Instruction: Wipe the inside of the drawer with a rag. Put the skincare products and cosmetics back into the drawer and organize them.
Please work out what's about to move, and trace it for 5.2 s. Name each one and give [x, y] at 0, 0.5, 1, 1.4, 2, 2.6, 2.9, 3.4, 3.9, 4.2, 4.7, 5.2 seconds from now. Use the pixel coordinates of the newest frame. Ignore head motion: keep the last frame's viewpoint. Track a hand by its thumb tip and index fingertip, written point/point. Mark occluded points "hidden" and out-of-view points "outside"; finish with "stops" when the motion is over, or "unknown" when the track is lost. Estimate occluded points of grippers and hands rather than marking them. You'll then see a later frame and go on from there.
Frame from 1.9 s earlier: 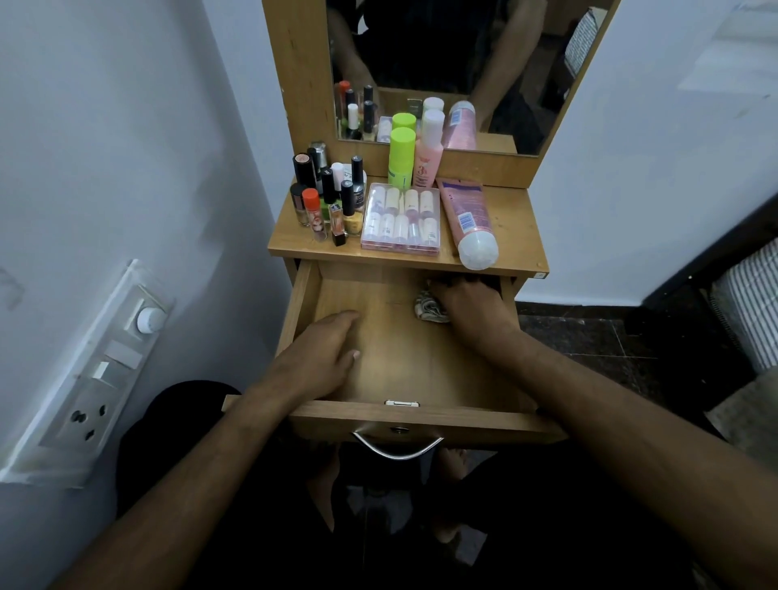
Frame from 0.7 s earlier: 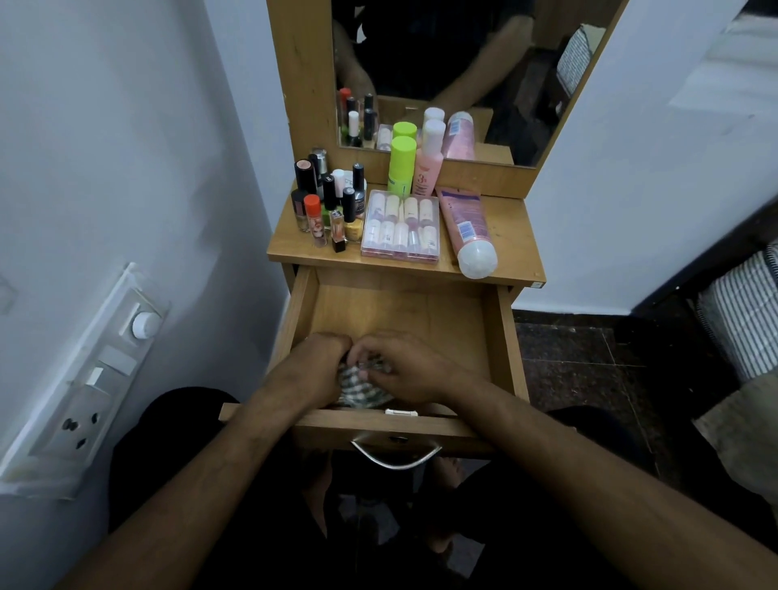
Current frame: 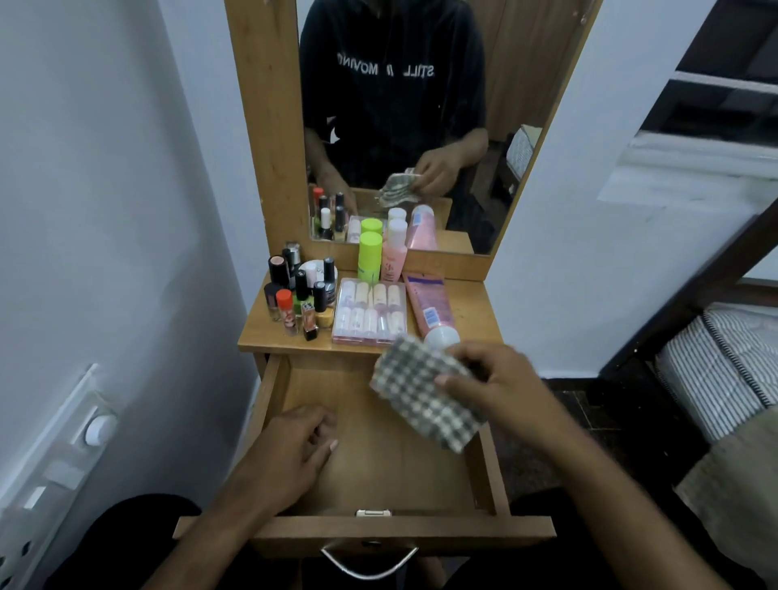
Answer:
green checkered rag: [423, 392] [476, 302] stops
pink tube with white cap: [432, 310] [432, 310] [432, 310] [429, 310] [451, 325] [403, 415] [421, 428] [395, 445] [432, 420] [442, 423] [448, 427] [445, 463]
left hand: [335, 446]/[341, 437] [339, 443]/[342, 440] [340, 444]/[343, 442] [340, 443]/[344, 442] [352, 455]/[361, 441] [384, 401]/[400, 411] [409, 414]/[417, 420] [378, 424]/[387, 432] [420, 398]/[420, 406] [433, 404]/[430, 409] [431, 394]/[415, 396] [334, 371]/[320, 358]
right hand: [440, 376]/[434, 367] [491, 299]/[496, 288] [493, 284]/[513, 272] [413, 338]/[436, 309] [476, 351]/[493, 327] [422, 485]/[437, 460] [430, 494]/[434, 467] [424, 510]/[414, 441] [441, 465]/[438, 419] [443, 466]/[441, 425] [444, 460]/[443, 435] [406, 359]/[420, 326]

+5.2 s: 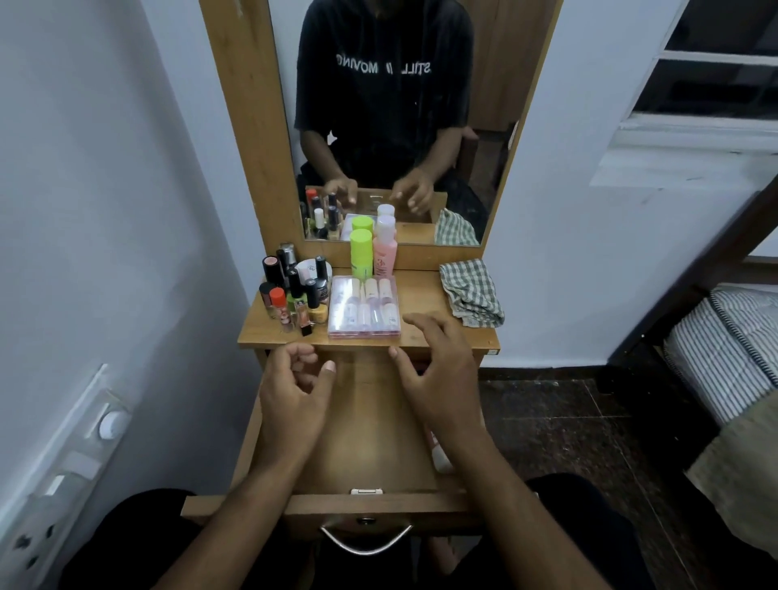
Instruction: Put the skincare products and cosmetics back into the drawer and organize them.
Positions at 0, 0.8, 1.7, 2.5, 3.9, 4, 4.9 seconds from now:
clear case of small tubes: [363, 305] [371, 319] [377, 335] [375, 411] [378, 395] stops
left hand: [328, 363]/[314, 351] [354, 371]/[335, 335] [350, 378]/[357, 376] [335, 422]/[337, 434] [350, 404]/[351, 402] [355, 400]/[357, 398] [374, 243]/[370, 221]
right hand: [396, 349]/[408, 317] [389, 362]/[399, 339] [412, 358]/[418, 362] [411, 420]/[408, 392] [390, 433]/[386, 399] [385, 429]/[383, 392] [398, 253]/[401, 247]

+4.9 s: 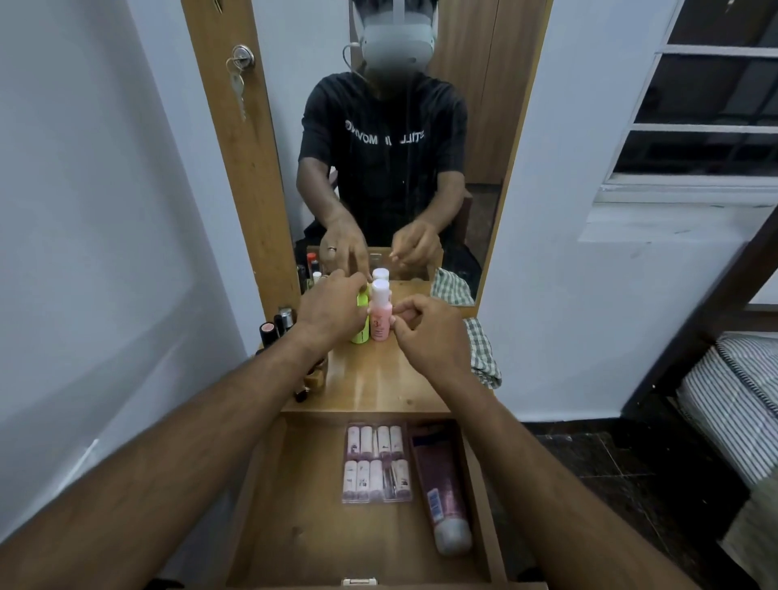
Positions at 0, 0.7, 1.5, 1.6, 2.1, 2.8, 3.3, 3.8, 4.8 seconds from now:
lime green bottle: [361, 316] [370, 324] [311, 459] [314, 450] [327, 428] stops
small pink bottle with white cap: [381, 311] [381, 311] [381, 311] [379, 311] [377, 311] [381, 309] [369, 478] [373, 523] [318, 552]
left hand: [368, 307]/[364, 286] [378, 320]/[364, 307] [319, 449]/[304, 438] [322, 442]/[308, 433] [339, 427]/[321, 420] [343, 427]/[328, 422] [341, 445]/[323, 430] [351, 512]/[351, 503] [299, 371]/[286, 352]
right hand: [392, 317]/[395, 310] [361, 349]/[375, 312] [379, 316]/[407, 290] [370, 321]/[399, 299] [371, 327]/[396, 311] [373, 318]/[390, 313] [382, 491]/[376, 457] [389, 520]/[384, 497] [293, 348]/[295, 326]

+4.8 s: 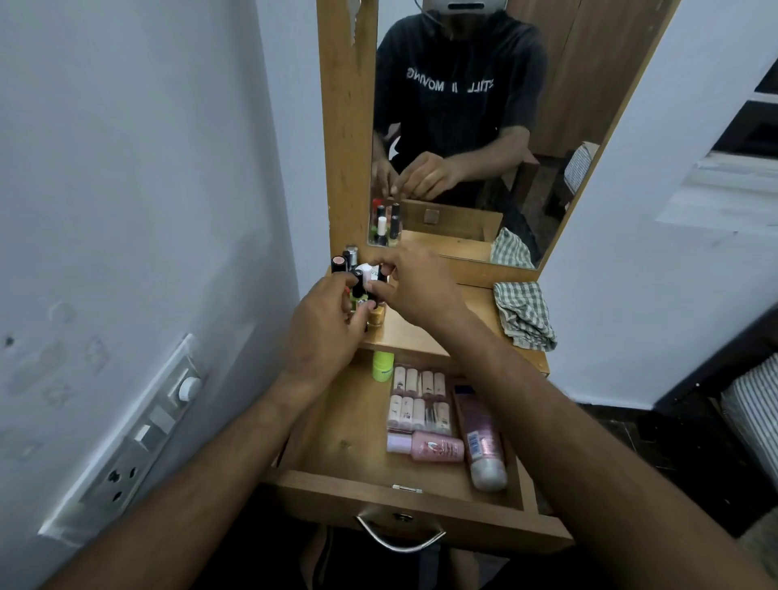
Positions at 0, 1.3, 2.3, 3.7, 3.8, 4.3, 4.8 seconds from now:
gold nail polish with black cap: [376, 308] [360, 376] [340, 367] [341, 356] stops
slim peach cosmetic bottle with black cap: [356, 310] [316, 372] [316, 371] [333, 363] [334, 362] [340, 364] [334, 371]
lip balm with orange cap: [342, 304] [342, 304] [342, 304] [343, 301] [342, 300] [349, 303] [352, 383]
left hand: [369, 302]/[359, 284] [318, 363]/[310, 360] [317, 365]/[308, 362] [346, 371]/[341, 356] [346, 370]/[341, 355] [344, 366]/[342, 349] [316, 364]/[317, 368]
right hand: [367, 280]/[369, 261] [365, 374]/[362, 358] [346, 362]/[332, 349] [334, 300]/[340, 276] [334, 303]/[339, 279] [341, 307]/[344, 286] [348, 390]/[342, 371]

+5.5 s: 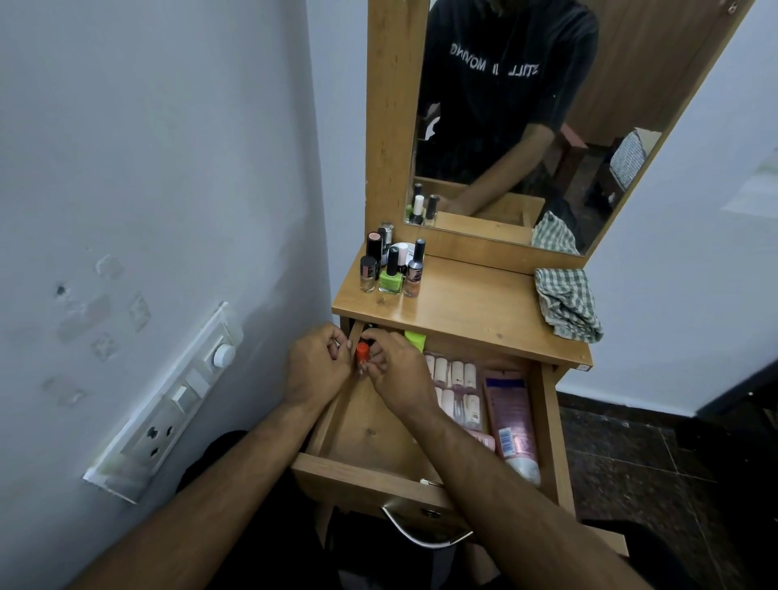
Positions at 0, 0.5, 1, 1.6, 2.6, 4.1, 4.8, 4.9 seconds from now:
lip balm with orange cap: [362, 356] [359, 370] [353, 413] [353, 413] [363, 359] [358, 365] [372, 356] [369, 365]
left hand: [345, 347]/[345, 352] [344, 348]/[342, 353] [346, 350]/[346, 355] [343, 351]/[342, 356] [340, 345]/[339, 350] [339, 348]/[339, 352] [360, 347]/[361, 340] [361, 350]/[363, 337]
right hand: [368, 370]/[362, 338] [384, 375]/[374, 364] [387, 372]/[381, 372] [370, 370]/[359, 369] [362, 370]/[362, 354] [356, 377]/[354, 361] [377, 364]/[376, 351] [367, 368]/[367, 355]

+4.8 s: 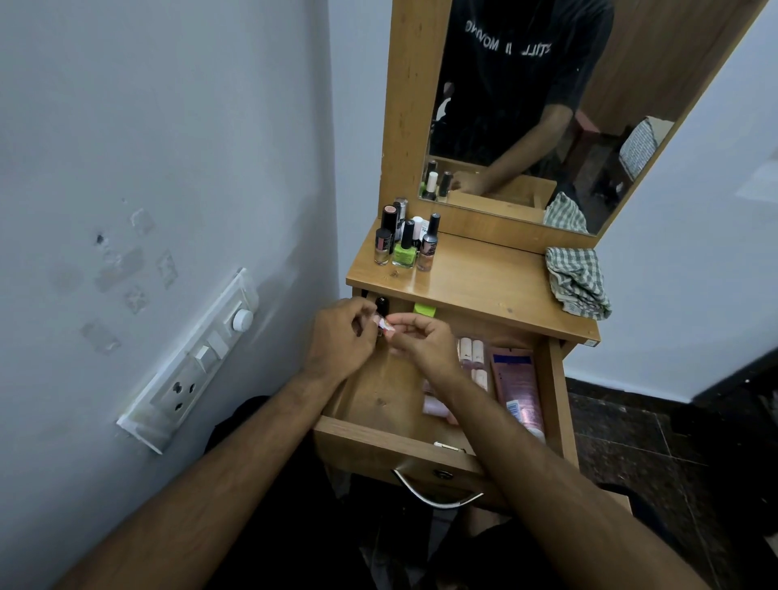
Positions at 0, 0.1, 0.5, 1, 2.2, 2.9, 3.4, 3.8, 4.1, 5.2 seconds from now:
green nail polish with black cap: [405, 248] [405, 248] [405, 248] [405, 248] [404, 250] [407, 302] [393, 319] [392, 320] [390, 326] [401, 318]
left hand: [374, 317]/[375, 310] [375, 320]/[377, 308] [359, 322]/[367, 316] [358, 319]/[363, 316] [354, 315]/[359, 315] [354, 311]/[359, 307] [365, 282]/[356, 255] [375, 273]/[358, 244] [384, 257]/[360, 233] [393, 254]/[382, 244]
right hand: [390, 335]/[389, 322] [380, 338]/[380, 326] [374, 346]/[374, 333] [379, 345]/[385, 335] [406, 234]/[408, 214] [415, 291]/[420, 274] [397, 321]/[394, 307] [401, 322]/[396, 305] [391, 332]/[387, 313] [389, 343]/[394, 332]

